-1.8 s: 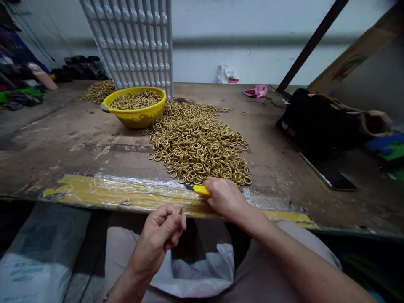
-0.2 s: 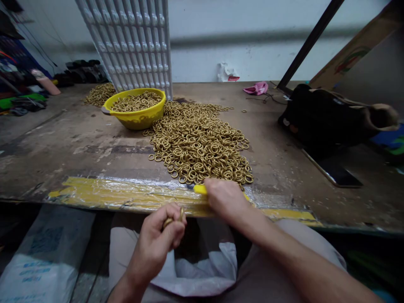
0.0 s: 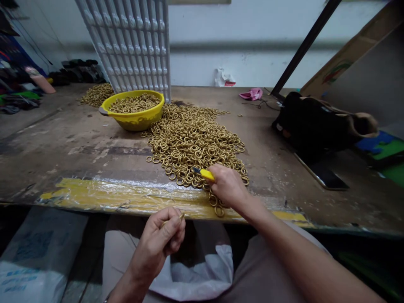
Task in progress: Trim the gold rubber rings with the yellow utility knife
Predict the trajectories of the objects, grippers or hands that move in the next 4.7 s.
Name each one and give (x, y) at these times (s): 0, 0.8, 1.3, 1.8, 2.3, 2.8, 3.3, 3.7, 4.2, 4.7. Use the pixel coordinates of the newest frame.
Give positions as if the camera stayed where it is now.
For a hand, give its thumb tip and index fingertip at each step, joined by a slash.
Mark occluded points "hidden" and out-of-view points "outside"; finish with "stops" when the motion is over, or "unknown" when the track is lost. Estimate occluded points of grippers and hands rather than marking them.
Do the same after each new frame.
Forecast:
yellow utility knife: (207, 175) (201, 188) (193, 209) (191, 205) (204, 184) (205, 188) (206, 192) (192, 209) (191, 205) (222, 177)
gold rubber ring: hidden (193, 210) (176, 208) (179, 200) (182, 210) hidden hidden hidden hidden hidden
gold rubber ring: hidden hidden hidden hidden hidden (191, 196) (191, 207) (181, 201) (180, 199) (200, 248)
left hand: (180, 219)/(175, 237) (192, 215)/(197, 215) (179, 208)/(178, 213) (181, 204)/(180, 211) (183, 210)/(182, 213) (184, 197)/(184, 195) (195, 212)/(190, 217) (182, 206)/(179, 206) (182, 204)/(181, 207) (194, 260)/(196, 257)
right hand: (213, 177)/(210, 177) (194, 206)/(202, 209) (199, 214)/(200, 217) (198, 201)/(196, 202) (211, 186)/(210, 187) (195, 196)/(198, 201) (191, 204)/(194, 211) (202, 211)/(193, 209) (199, 203)/(194, 204) (223, 182)/(223, 185)

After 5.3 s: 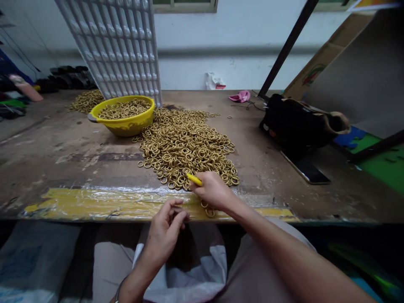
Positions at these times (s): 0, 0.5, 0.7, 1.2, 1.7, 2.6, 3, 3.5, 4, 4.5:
yellow utility knife: (195, 180) (196, 186) (195, 195) (185, 206) (205, 178) (196, 191) (186, 205) (196, 179) (193, 178) (192, 189)
gold rubber ring: hidden (182, 202) (178, 202) (175, 200) (179, 213) hidden hidden hidden hidden hidden
gold rubber ring: hidden hidden hidden hidden hidden (177, 202) (174, 201) (170, 214) hidden hidden
gold rubber ring: hidden hidden hidden hidden hidden hidden hidden hidden (181, 192) (180, 205)
left hand: (186, 211)/(184, 202) (187, 208)/(185, 209) (179, 205)/(182, 207) (174, 207)/(176, 210) (177, 217)/(180, 230) (175, 205)/(179, 205) (175, 206)/(175, 208) (167, 213)/(167, 231) (170, 205)/(171, 211) (182, 209)/(183, 210)
right hand: (194, 186)/(196, 191) (182, 194)/(192, 203) (189, 201)/(195, 209) (194, 205)/(189, 206) (205, 181)/(207, 181) (180, 199)/(180, 206) (194, 203)/(190, 204) (200, 181)/(198, 181) (182, 187)/(186, 193) (182, 197)/(189, 208)

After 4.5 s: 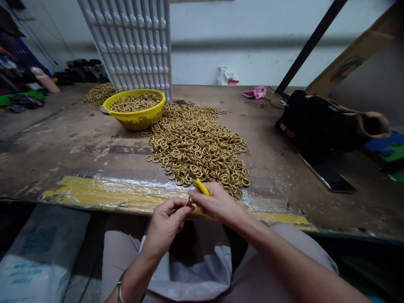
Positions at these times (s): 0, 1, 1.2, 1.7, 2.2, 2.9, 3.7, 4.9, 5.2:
yellow utility knife: (201, 188) (194, 179) (199, 175) (202, 187) (196, 199) (208, 178) (202, 180) (210, 173) (193, 183)
gold rubber ring: hidden hidden hidden (189, 204) (182, 202) (183, 213) hidden hidden hidden
left hand: (190, 206)/(191, 208) (175, 211)/(173, 217) (176, 203)/(175, 212) (186, 210)/(190, 205) (180, 203)/(183, 204) (189, 219)/(184, 228) (182, 196)/(182, 198) (183, 210)/(180, 225) (172, 204)/(179, 200)
right hand: (191, 195)/(198, 207) (204, 179)/(199, 179) (201, 178)/(201, 181) (189, 198)/(200, 204) (192, 202)/(198, 209) (217, 180)/(215, 183) (197, 187)/(198, 189) (211, 175)/(211, 178) (203, 181)/(199, 183)

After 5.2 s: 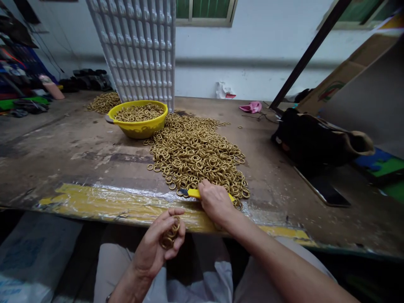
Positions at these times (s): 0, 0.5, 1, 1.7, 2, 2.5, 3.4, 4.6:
yellow utility knife: (194, 194) (205, 191) (206, 194) (197, 201) (191, 200) (193, 199) (188, 216) (201, 180)
gold rubber ring: hidden (189, 205) (193, 211) (182, 209) (192, 250) hidden hidden hidden
left hand: (175, 215)/(181, 211) (187, 210)/(187, 211) (194, 217)/(194, 217) (184, 218)/(182, 226) (189, 263)/(190, 266) (173, 213)/(175, 207) (176, 216)/(179, 220) (181, 210)/(180, 210)
right hand: (204, 192)/(200, 193) (189, 200)/(195, 207) (193, 198)/(200, 211) (209, 199)/(205, 201) (198, 203)/(196, 201) (189, 206)/(192, 211) (195, 217)/(190, 217) (192, 188)/(197, 195)

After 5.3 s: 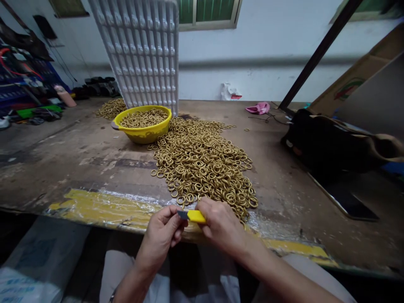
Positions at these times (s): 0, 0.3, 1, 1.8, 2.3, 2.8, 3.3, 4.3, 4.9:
yellow utility knife: (196, 216) (196, 222) (197, 200) (207, 204) (194, 223) (195, 225) (196, 196) (202, 208) (199, 205)
gold rubber ring: (183, 208) (184, 213) (179, 230) hidden hidden hidden hidden hidden hidden
gold rubber ring: hidden hidden hidden (191, 221) (180, 218) (183, 218) (168, 237) hidden hidden
gold rubber ring: hidden hidden hidden hidden hidden hidden hidden (188, 217) (181, 226)
left hand: (184, 212)/(183, 219) (183, 219)/(184, 224) (176, 229)/(178, 229) (190, 225)/(190, 221) (183, 221)/(182, 223) (185, 225)/(184, 229) (168, 245)/(168, 258) (188, 219)/(189, 221) (184, 235)/(181, 245)
right hand: (204, 219)/(198, 219) (203, 225)/(198, 226) (208, 201)/(204, 203) (190, 212)/(198, 217) (206, 227)/(201, 226) (204, 220)/(199, 222) (204, 199)/(201, 198) (195, 214)/(199, 224) (213, 204)/(208, 206)

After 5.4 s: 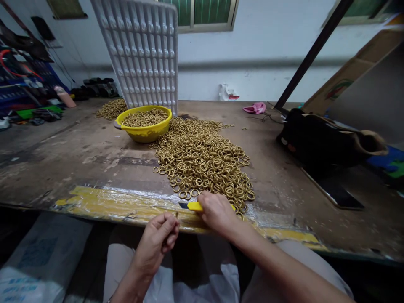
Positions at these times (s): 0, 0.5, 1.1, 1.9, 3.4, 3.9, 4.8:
yellow utility knife: (195, 206) (192, 221) (211, 187) (204, 197) (190, 198) (201, 196) (197, 192)
gold rubber ring: (176, 216) (177, 212) (185, 231) hidden hidden hidden hidden
gold rubber ring: hidden hidden hidden hidden hidden (189, 213) (192, 246)
left hand: (176, 216)/(176, 226) (182, 219)/(180, 226) (185, 236)/(180, 252) (180, 213)/(184, 216) (176, 214)/(177, 222) (191, 217)/(192, 216) (192, 259)/(189, 263)
right hand: (206, 208)/(201, 206) (200, 222)/(196, 220) (217, 192)/(214, 193) (189, 208)/(190, 213) (195, 201)/(195, 202) (191, 205)/(199, 215) (207, 192)/(204, 192)

